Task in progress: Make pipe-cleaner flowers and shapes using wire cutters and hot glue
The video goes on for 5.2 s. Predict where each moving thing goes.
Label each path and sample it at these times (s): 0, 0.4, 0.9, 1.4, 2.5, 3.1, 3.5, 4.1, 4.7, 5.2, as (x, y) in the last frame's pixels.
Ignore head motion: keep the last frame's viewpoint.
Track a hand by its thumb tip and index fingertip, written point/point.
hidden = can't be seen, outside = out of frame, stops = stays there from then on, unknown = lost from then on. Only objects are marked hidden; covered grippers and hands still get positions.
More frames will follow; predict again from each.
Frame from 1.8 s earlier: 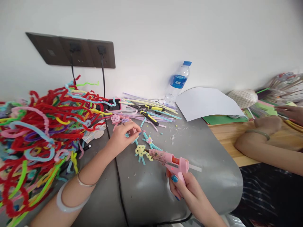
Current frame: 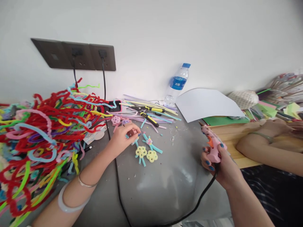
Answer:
pink hot glue gun: (213, 143) (204, 140) (204, 141) stops
left hand: (136, 133)/(139, 134) (138, 133)/(139, 134) (138, 139)/(137, 141) (148, 153)/(142, 162) (157, 167)/(158, 172) (153, 153)/(153, 161) (153, 152)/(154, 159) (141, 152)/(144, 154) (136, 158)/(137, 149) (136, 160)/(137, 148)
right hand: (215, 140)/(205, 151) (203, 139)/(204, 152) (203, 147)/(209, 152) (200, 153)/(202, 155) (165, 169)/(165, 170) (161, 158)/(160, 157) (159, 155)/(158, 158) (163, 153)/(161, 155) (158, 153)/(156, 157) (157, 153)/(155, 156)

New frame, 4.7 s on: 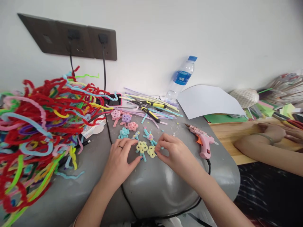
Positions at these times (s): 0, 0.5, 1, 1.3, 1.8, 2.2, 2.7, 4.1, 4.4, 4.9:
left hand: (136, 153)/(138, 144) (136, 155)/(138, 143) (133, 154)/(138, 144) (132, 154)/(138, 144) (132, 154)/(138, 144) (132, 153)/(138, 144) (128, 148)/(134, 144) (127, 147)/(132, 146) stops
right hand: (159, 148)/(156, 153) (158, 148)/(156, 152) (160, 151)/(156, 154) (158, 151)/(157, 154) (157, 151)/(154, 154) (165, 147)/(162, 150) (210, 125)/(208, 127) (182, 125)/(181, 128) (182, 130)/(182, 134) (155, 140)/(152, 143)

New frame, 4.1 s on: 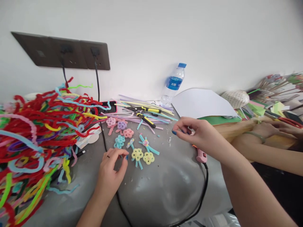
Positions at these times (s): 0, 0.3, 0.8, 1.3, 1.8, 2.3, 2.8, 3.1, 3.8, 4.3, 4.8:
right hand: (175, 131)/(175, 134) (175, 137)/(175, 141) (150, 148)/(147, 151) (144, 150)/(142, 154) (141, 151)/(139, 155) (145, 149)/(143, 151) (142, 152)/(140, 156) (140, 152)/(139, 156) (142, 151)/(141, 154) (139, 151)/(138, 155) (140, 151)/(139, 153)

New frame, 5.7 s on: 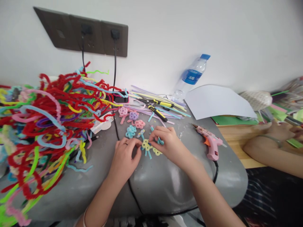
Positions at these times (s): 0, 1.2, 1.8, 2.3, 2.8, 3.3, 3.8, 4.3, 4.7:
left hand: (137, 148)/(141, 147) (136, 147)/(141, 145) (133, 141)/(133, 152) (134, 141)/(134, 140) (141, 126)/(145, 128) (147, 126)/(151, 127) (150, 126)/(151, 128) (149, 123)/(153, 123) (151, 123)/(154, 122)
right hand: (151, 140)/(151, 143) (192, 134)/(189, 142) (188, 155)/(187, 159) (179, 152)/(178, 157) (177, 153)/(177, 158) (178, 153)/(177, 159) (178, 152)/(177, 159) (179, 152)/(176, 158) (165, 127)/(160, 124)

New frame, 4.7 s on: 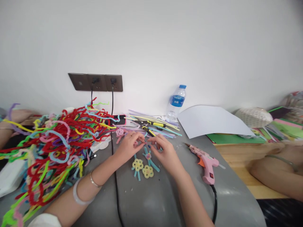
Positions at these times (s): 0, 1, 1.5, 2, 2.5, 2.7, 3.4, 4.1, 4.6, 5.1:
right hand: (151, 147)/(147, 143) (148, 141)/(147, 143) (147, 142)/(146, 144) (145, 143)/(146, 147) (148, 142)/(147, 142) (148, 142)/(147, 142) (148, 146)/(147, 147) (146, 147)/(146, 149) (152, 143)/(150, 144) (206, 162)/(206, 166)

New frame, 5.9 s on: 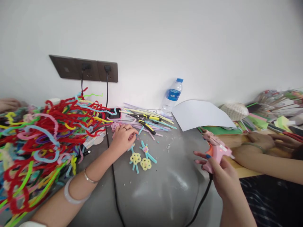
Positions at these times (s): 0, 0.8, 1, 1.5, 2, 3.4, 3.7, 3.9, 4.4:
pink hot glue gun: (217, 148) (159, 137) (159, 137) (159, 137) (161, 136) (202, 144) (202, 145) (202, 146) (209, 146)
left hand: (133, 135)/(137, 135) (132, 134)/(135, 134) (132, 134)/(135, 135) (131, 135)/(136, 135) (131, 135)/(136, 135) (135, 138)/(137, 139) (135, 135)/(137, 137) (135, 132)/(137, 134) (145, 134)/(141, 137)
right hand: (204, 154)/(204, 156) (159, 143)/(169, 155) (159, 144)/(168, 155) (158, 144)/(170, 156) (159, 143)/(168, 153) (201, 142)/(199, 154) unknown

